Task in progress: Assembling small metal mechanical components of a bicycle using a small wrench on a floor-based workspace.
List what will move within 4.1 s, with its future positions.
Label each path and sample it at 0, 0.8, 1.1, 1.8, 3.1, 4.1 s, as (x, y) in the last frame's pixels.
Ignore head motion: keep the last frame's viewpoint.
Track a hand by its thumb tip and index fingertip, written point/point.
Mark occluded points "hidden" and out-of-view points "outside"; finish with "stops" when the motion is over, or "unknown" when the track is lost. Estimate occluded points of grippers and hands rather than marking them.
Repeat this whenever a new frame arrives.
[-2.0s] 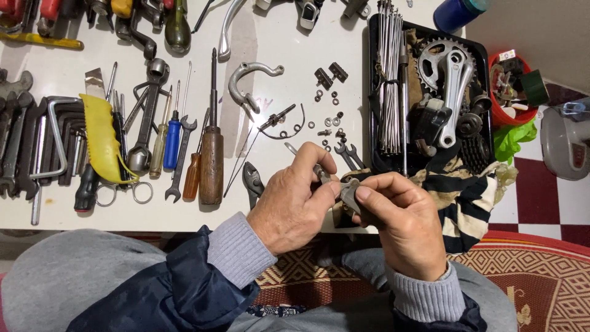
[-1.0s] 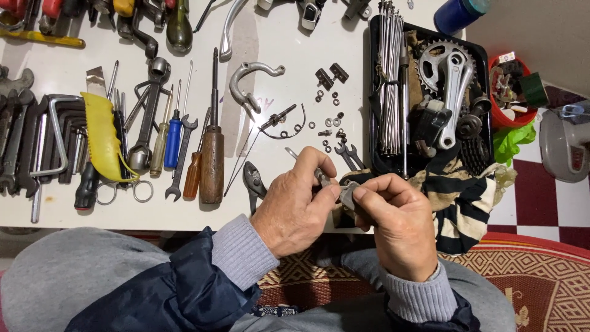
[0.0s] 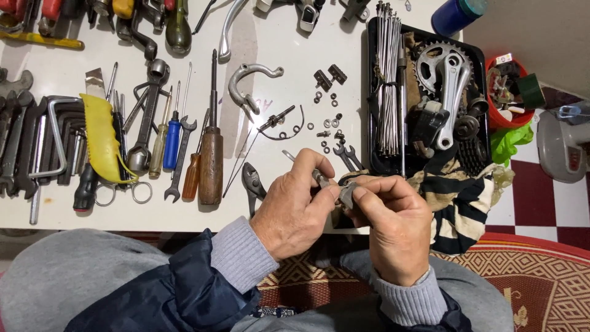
folded piece of gray sandpaper: (351, 200) (352, 200) (352, 201) (348, 203) (370, 202) (356, 204)
right hand: (362, 194)/(361, 190) (361, 190)/(357, 187) (360, 192)/(357, 189) (356, 197)/(357, 193) (378, 189)/(375, 190) (365, 195)/(365, 197)

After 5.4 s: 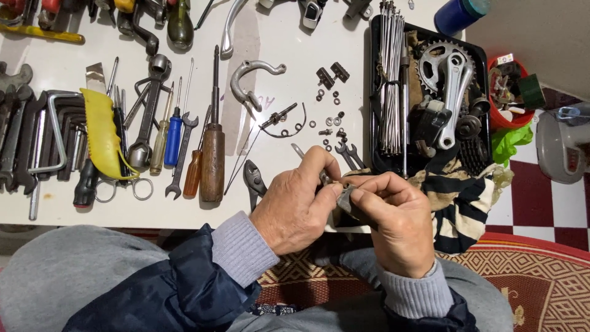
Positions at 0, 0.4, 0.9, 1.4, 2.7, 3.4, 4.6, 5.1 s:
silver brake caliper arm with cable clamp: (324, 177) (323, 179) (322, 176) (317, 170) (335, 187) (336, 192) (339, 188) (323, 184)
folded piece of gray sandpaper: (351, 204) (349, 204) (357, 205) (372, 201) (367, 189) (363, 190) (366, 187) (345, 186)
left hand: (331, 188)/(332, 176) (331, 189)/(330, 178) (332, 187)/(331, 177) (328, 179)/(326, 169) (354, 199)/(349, 184) (348, 225)/(343, 198) (347, 216)/(343, 194) (325, 188)/(320, 189)
right hand: (360, 196)/(362, 196) (357, 197)/(358, 196) (369, 196)/(370, 199) (382, 192)/(381, 191) (376, 182)/(364, 175) (373, 183)/(363, 168) (362, 189)/(364, 177) (350, 188)/(351, 183)

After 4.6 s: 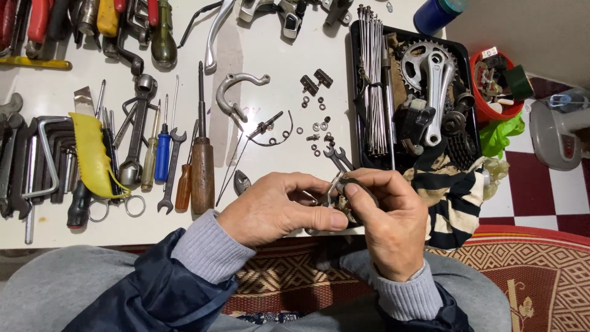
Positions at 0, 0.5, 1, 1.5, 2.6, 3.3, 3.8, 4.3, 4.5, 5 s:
silver brake caliper arm with cable clamp: (328, 194) (315, 190) (311, 186) (311, 194) (305, 208) (312, 190) (313, 198) (315, 205) stops
folded piece of gray sandpaper: (356, 191) (336, 191) (330, 208) (329, 219) (359, 210) (350, 209) (333, 213) (325, 211) stops
left hand: (336, 220)/(334, 199) (316, 194)/(312, 196) (304, 187)/(301, 192) (294, 192)/(297, 199) (309, 208)/(301, 200) (308, 195)/(305, 187) (298, 195)/(302, 198) (305, 204)/(305, 205) (306, 206)/(305, 205) (306, 201)/(305, 204)
right hand: (351, 192)/(353, 181) (340, 193)/(342, 188) (326, 209)/(332, 198) (320, 231)/(327, 207) (357, 218)/(357, 203) (345, 215)/(345, 203) (334, 217)/(333, 209) (329, 211)/(330, 211) (328, 210)/(329, 210) (324, 211)/(327, 206)

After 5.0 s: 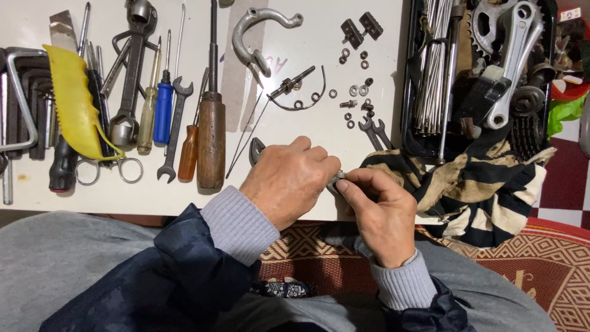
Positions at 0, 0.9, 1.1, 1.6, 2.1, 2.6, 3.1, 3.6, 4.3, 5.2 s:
left hand: (322, 169)/(320, 173) (321, 166)/(319, 172) (321, 165)/(320, 172) (322, 165)/(320, 172) (321, 163)/(320, 170) (319, 160)/(318, 169) stops
right hand: (340, 184)/(345, 178) (337, 188)/(339, 177) (338, 189)/(339, 177) (342, 189)/(340, 177) (346, 185)/(342, 178) (342, 183)/(336, 174) (339, 180)/(333, 172) stops

